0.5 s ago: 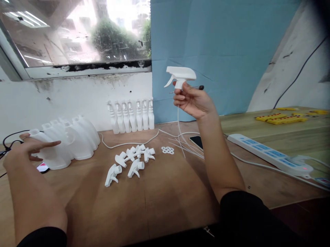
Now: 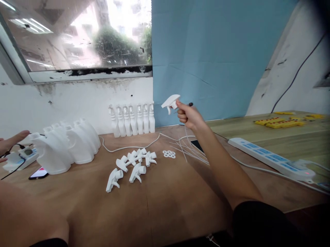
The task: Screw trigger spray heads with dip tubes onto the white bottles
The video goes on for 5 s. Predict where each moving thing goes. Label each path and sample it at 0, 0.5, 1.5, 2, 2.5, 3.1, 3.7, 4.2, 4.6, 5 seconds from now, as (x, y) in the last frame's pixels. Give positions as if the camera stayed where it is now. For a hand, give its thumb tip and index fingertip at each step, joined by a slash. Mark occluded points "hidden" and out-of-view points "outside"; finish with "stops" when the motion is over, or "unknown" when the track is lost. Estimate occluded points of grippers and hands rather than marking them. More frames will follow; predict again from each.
small screwdriver: (188, 105) (179, 123) (153, 137) (162, 129) (153, 137) (160, 131) (154, 139) (160, 136) (167, 143) (172, 139)
white trigger spray head: (172, 102) (172, 124) (141, 133) (134, 134) (134, 133) (134, 129) (131, 133) (135, 134) (134, 148) (126, 164)
thin white dip tube: (186, 136) (182, 148) hidden hidden hidden hidden hidden hidden hidden hidden
right hand: (174, 99)/(180, 108) (171, 122)/(175, 126) (143, 138)/(141, 129) (151, 126)/(147, 132) (146, 134)/(145, 139) (149, 128)/(150, 135) (145, 140)/(138, 140) (150, 137)/(143, 142) (164, 154)/(165, 154) (169, 150)/(168, 149)

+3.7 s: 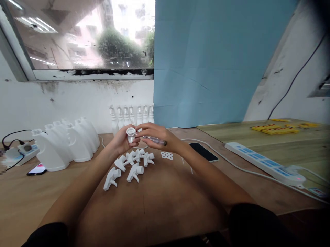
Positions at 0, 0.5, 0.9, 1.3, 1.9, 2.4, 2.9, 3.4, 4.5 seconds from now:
small screwdriver: (153, 139) (159, 137) (165, 145) (170, 141) (178, 135) (178, 136) (187, 131) (192, 129) (186, 112)
white plastic bottle: (114, 125) (114, 125) (114, 125) (114, 125) (114, 125) (114, 125) (114, 125) (116, 123) (137, 111)
white trigger spray head: (131, 134) (135, 134) (133, 149) (125, 164) (123, 164) (123, 164) (123, 164) (123, 164) hidden
white trigger spray head: (112, 109) (112, 109) (112, 109) (112, 109) (112, 109) (112, 109) (112, 109) (112, 109) (135, 73)
left hand: (138, 128)/(136, 132) (139, 132)/(135, 134) (135, 155)/(134, 149) (134, 160)/(131, 154) (130, 160)/(126, 159) (129, 158)/(125, 158) (122, 136)/(120, 132) (120, 130)/(117, 127) (129, 123)/(129, 111)
right hand: (145, 140)/(138, 140) (149, 138)/(143, 142) (163, 155)/(163, 155) (168, 152)/(167, 151) (174, 145)/(176, 144) (175, 148)/(176, 147) (183, 142)/(179, 139) (187, 140)/(182, 137) (171, 115)/(170, 115)

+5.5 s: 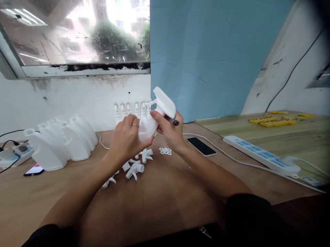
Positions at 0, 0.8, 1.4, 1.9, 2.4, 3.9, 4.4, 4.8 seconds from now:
small screwdriver: (172, 121) (166, 121) (174, 129) (191, 107) (208, 92) (218, 92) (210, 94) (206, 97)
white plastic bottle: (145, 129) (139, 134) (126, 141) (86, 155) (64, 148) hidden hidden (70, 152)
white trigger spray head: (164, 103) (149, 110) (158, 123) (218, 84) (216, 65) (202, 75) (195, 78) (189, 88)
thin white dip tube: hidden hidden hidden (157, 115) (173, 122) (187, 130) (196, 130) (200, 133)
left hand: (150, 135)/(141, 125) (144, 143)/(145, 124) (127, 157)/(143, 134) (105, 157)/(119, 130) (78, 132)/(62, 121) unknown
right hand: (152, 112)/(159, 115) (147, 125)/(150, 115) (157, 142)/(149, 132) (199, 112)/(181, 101) (213, 78)/(196, 77) (206, 88)/(193, 85) (194, 88)/(190, 93) (186, 92)/(196, 100)

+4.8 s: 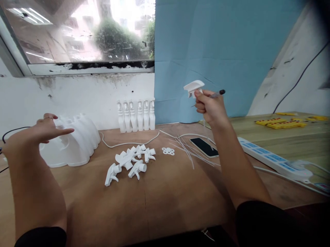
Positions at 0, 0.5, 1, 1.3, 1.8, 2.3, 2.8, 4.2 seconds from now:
small screwdriver: (213, 96) (186, 111) (181, 119) (164, 123) (171, 123) (163, 130) (152, 134) hidden
white trigger spray head: (194, 87) (176, 109) (176, 117) (147, 118) (133, 128) (135, 131) (130, 128) (131, 135)
thin white dip tube: (205, 134) (188, 137) hidden hidden hidden hidden hidden hidden
right hand: (192, 91)/(202, 99) (175, 110)/(178, 114) (173, 119)/(176, 121) (152, 124)/(151, 117) (165, 114)/(154, 123) (150, 128)/(150, 132) (144, 132)/(145, 137) unknown

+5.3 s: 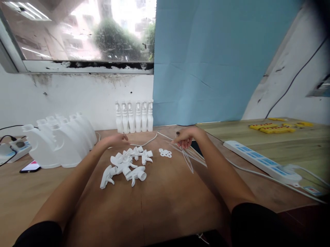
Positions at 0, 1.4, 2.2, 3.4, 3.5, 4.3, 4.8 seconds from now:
small screwdriver: (178, 134) (185, 114) (177, 114) (175, 122) (175, 122) (170, 126) (166, 125)
white plastic bottle: (119, 122) (119, 119) (144, 146) (147, 127) (148, 128) (145, 131) (142, 133)
white trigger spray head: (117, 106) (120, 86) (165, 104) (162, 105) (162, 105) (158, 111) (152, 117)
left hand: (130, 145)/(127, 142) (122, 119)/(121, 110) (143, 143)/(153, 134) (156, 138)/(149, 115) (156, 138)/(150, 117) (151, 139)/(150, 116) (148, 141)/(147, 127)
right hand: (169, 145)/(181, 147) (170, 117)/(171, 122) (161, 112)/(158, 110) (153, 117)/(166, 119) (153, 117)/(166, 119) (148, 123)/(162, 123) (148, 131)/(156, 125)

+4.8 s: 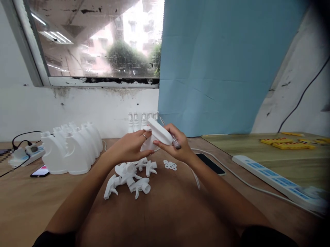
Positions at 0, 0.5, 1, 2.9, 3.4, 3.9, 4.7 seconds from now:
small screwdriver: (172, 137) (175, 139) (182, 144) (201, 141) (195, 148) (194, 146) (161, 198)
white plastic bottle: (148, 143) (146, 146) (145, 153) (41, 165) (45, 164) (49, 163) (49, 163)
white trigger spray head: (159, 132) (160, 135) (167, 138) (190, 140) (186, 140) (187, 140) (143, 195)
thin white dip tube: hidden hidden hidden (203, 181) (199, 180) (204, 187) (204, 187)
left hand: (153, 151)/(153, 138) (150, 154)/(148, 145) (144, 161)/(154, 150) (52, 149)/(32, 152) unknown
right hand: (155, 142)/(162, 137) (154, 146)/(157, 135) (159, 157)/(155, 137) (188, 140)/(195, 146) (185, 144)/(189, 149) (184, 143)/(186, 143) (151, 206)/(146, 192)

